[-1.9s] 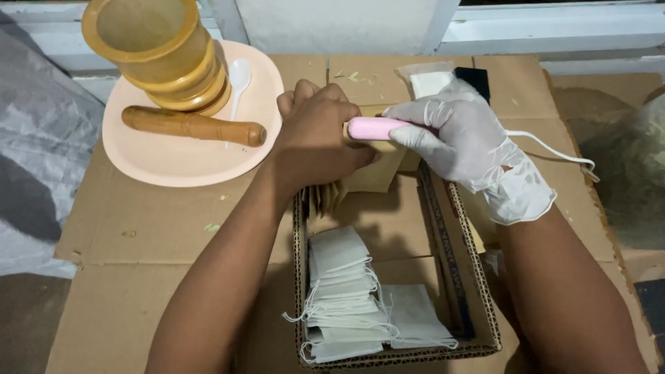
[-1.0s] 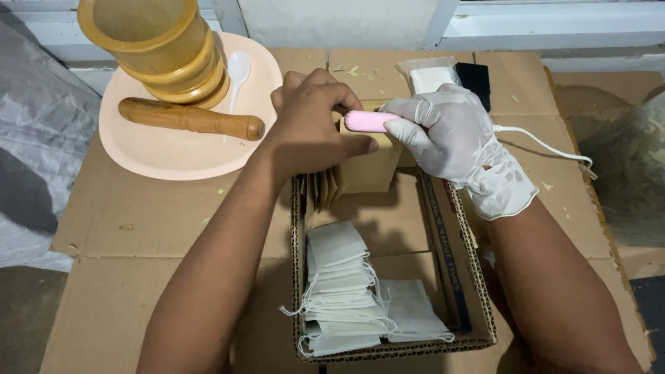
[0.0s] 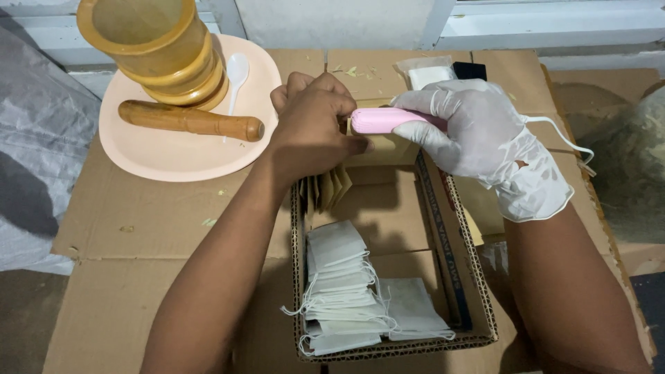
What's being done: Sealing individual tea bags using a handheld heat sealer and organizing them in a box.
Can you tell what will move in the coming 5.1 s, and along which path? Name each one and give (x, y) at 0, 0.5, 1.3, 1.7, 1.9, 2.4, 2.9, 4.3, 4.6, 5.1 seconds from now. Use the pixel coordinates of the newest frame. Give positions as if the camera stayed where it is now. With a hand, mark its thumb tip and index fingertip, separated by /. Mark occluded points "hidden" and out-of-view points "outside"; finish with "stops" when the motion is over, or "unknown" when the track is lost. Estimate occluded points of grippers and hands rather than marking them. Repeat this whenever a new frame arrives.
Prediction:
left hand: (371, 145)/(352, 143) (383, 144)/(359, 145) (374, 150)/(357, 142) (382, 147)/(360, 142) (377, 147)/(353, 145) (383, 147)/(358, 140) stops
right hand: (400, 121)/(399, 108) (400, 126)/(392, 107) (397, 138)/(392, 106) (400, 135)/(394, 103) (400, 133)/(397, 102) (404, 131)/(398, 101) (409, 131)/(398, 102) (405, 131)/(398, 102) (405, 131)/(399, 101) (403, 123)/(398, 109)

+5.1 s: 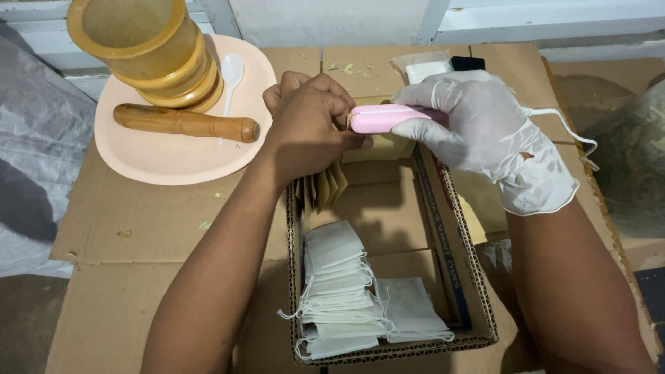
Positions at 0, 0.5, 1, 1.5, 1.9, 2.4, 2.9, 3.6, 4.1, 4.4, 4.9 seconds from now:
pink handheld heat sealer: (403, 116) (397, 119) (395, 119) (395, 119) (394, 119) (395, 120) (389, 122) (388, 123) (390, 126) stops
left hand: (382, 147)/(347, 143) (380, 146)/(353, 142) (377, 147)/(357, 138) (375, 145)/(355, 137) (378, 145)/(356, 136) (377, 146)/(355, 138) (382, 148)/(354, 143) (376, 148)/(362, 138) (379, 149)/(361, 144) (388, 154)/(362, 137) (386, 147)/(369, 138)
right hand: (398, 121)/(393, 107) (393, 122)/(391, 121) (391, 122)/(391, 125) (392, 122)/(389, 122) (391, 124)/(386, 118) (390, 124)/(386, 126) (387, 126)/(387, 111) (386, 126)/(391, 129) (392, 126)/(382, 116) stops

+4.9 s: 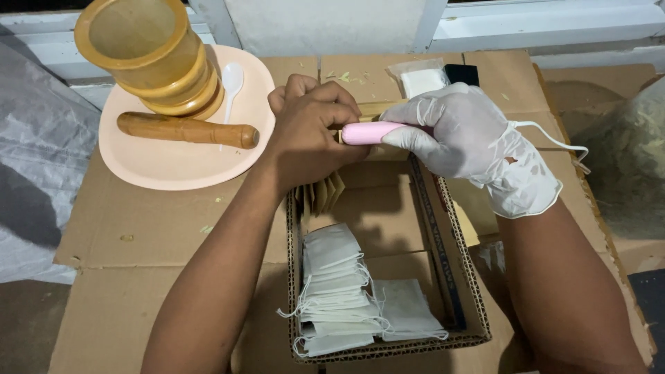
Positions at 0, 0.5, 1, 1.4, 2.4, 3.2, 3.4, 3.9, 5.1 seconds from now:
pink handheld heat sealer: (388, 131) (385, 132) (386, 129) (382, 128) (379, 125) (389, 119) (389, 119) (414, 113) (585, 215)
brown kraft paper pouch: (380, 151) (380, 150) (378, 149) (374, 150) (371, 157) (369, 149) (367, 144) (362, 140) (339, 120)
left hand: (381, 151)/(365, 143) (377, 149)/(368, 136) (375, 165)/(360, 135) (367, 160)/(363, 111) (362, 150)/(360, 116) (347, 142)/(354, 103) (344, 137)/(352, 92) (347, 130)/(346, 86) (476, 195)/(496, 146)
right hand: (386, 132)/(375, 124) (386, 133)/(378, 139) (383, 130)/(383, 139) (387, 129)/(375, 126) (384, 129)/(371, 112) (387, 130)/(385, 86) (389, 132)/(384, 80) (404, 135)/(401, 75) (498, 209)/(500, 145)

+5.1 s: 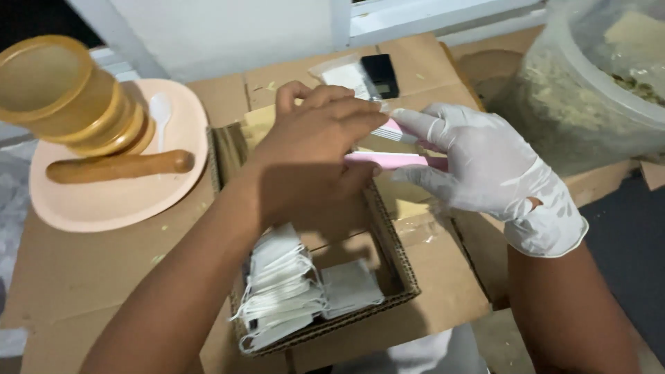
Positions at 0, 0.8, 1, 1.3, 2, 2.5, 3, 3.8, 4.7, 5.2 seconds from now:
pink handheld heat sealer: (416, 158) (551, 82) (546, 66) (400, 154) stops
brown kraft paper pouch: (262, 125) (262, 125) (262, 125) (262, 125) (262, 125) (296, 138) (296, 136) (298, 136) (295, 140) (301, 148)
left hand: (376, 166)/(388, 119) (440, 142)/(425, 139) (424, 127)/(421, 126) (374, 122)/(379, 102) (252, 135)/(249, 98) (259, 144)/(251, 90) (245, 129)/(254, 106) (263, 124)/(266, 109) (252, 123)/(268, 117) (264, 139)/(272, 131)
right hand: (408, 175)/(397, 118) (454, 141)/(485, 141) (449, 138)/(467, 113) (427, 168)/(432, 138) (277, 132)/(268, 89) (280, 109)/(271, 92) (285, 110)/(280, 84) (285, 114)/(275, 75) (300, 114)/(288, 82) (314, 127)/(302, 124)

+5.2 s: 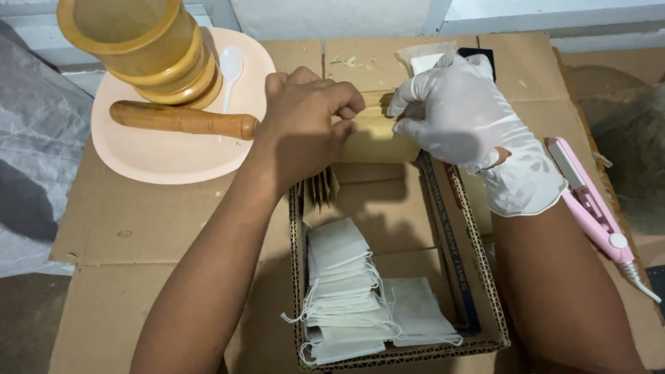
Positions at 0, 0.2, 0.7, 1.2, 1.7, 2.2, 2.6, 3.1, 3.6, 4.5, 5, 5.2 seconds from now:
white drawstring tea bag: (338, 239) (338, 239) (338, 239) (338, 239) (338, 239) (338, 239) (338, 239) (338, 239) (337, 247) (347, 251) (339, 259) (349, 247)
left hand: (351, 126)/(361, 118) (345, 128)/(358, 114) (366, 131)/(367, 113) (392, 166)/(403, 143) (450, 192)/(451, 179) (467, 176)/(457, 164) (397, 217)/(411, 219) (321, 281)/(344, 264) (313, 278)/(328, 262) (319, 259)/(326, 255) (328, 273)/(332, 249) (330, 248)/(332, 227)
right hand: (405, 123)/(391, 116) (402, 121)/(391, 101) (394, 134)/(392, 112) (440, 165)/(439, 148) (483, 170)/(477, 145) (507, 155)/(499, 129) (447, 201)/(436, 181) (379, 265)/(362, 245) (364, 235)/(367, 226) (369, 267)/(359, 253) (369, 256)/(356, 259) (386, 247)/(374, 240)

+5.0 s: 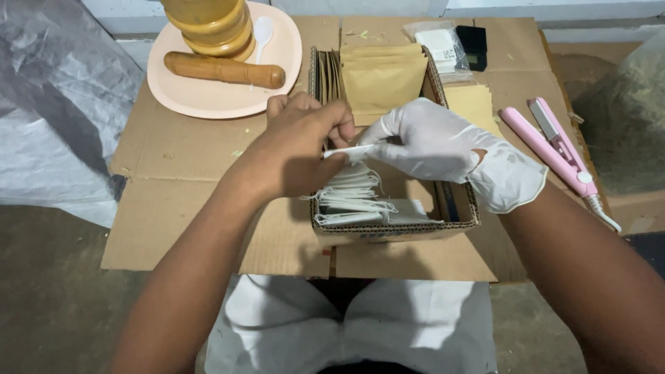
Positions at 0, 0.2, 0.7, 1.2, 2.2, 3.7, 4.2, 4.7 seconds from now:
pink handheld heat sealer: (551, 148) (551, 148) (551, 148) (551, 148) (540, 138) (434, 115) (428, 89) (425, 90)
white drawstring tea bag: (349, 154) (357, 140) (386, 86) (383, 86) (405, 67) (379, 82) stops
left hand: (340, 162)/(344, 142) (343, 141)/(345, 122) (374, 88)/(372, 73) (367, 81)/(369, 67) (553, 123)/(518, 118) (363, 91)/(367, 78) (365, 73)/(367, 82) (370, 77)/(370, 79)
right hand: (372, 150)/(362, 156) (386, 138)/(376, 138) (401, 89)/(395, 92) (404, 84)/(404, 80) (531, 123)/(527, 100) (428, 109)/(402, 74) (427, 86)/(405, 59) (424, 85)/(403, 71)

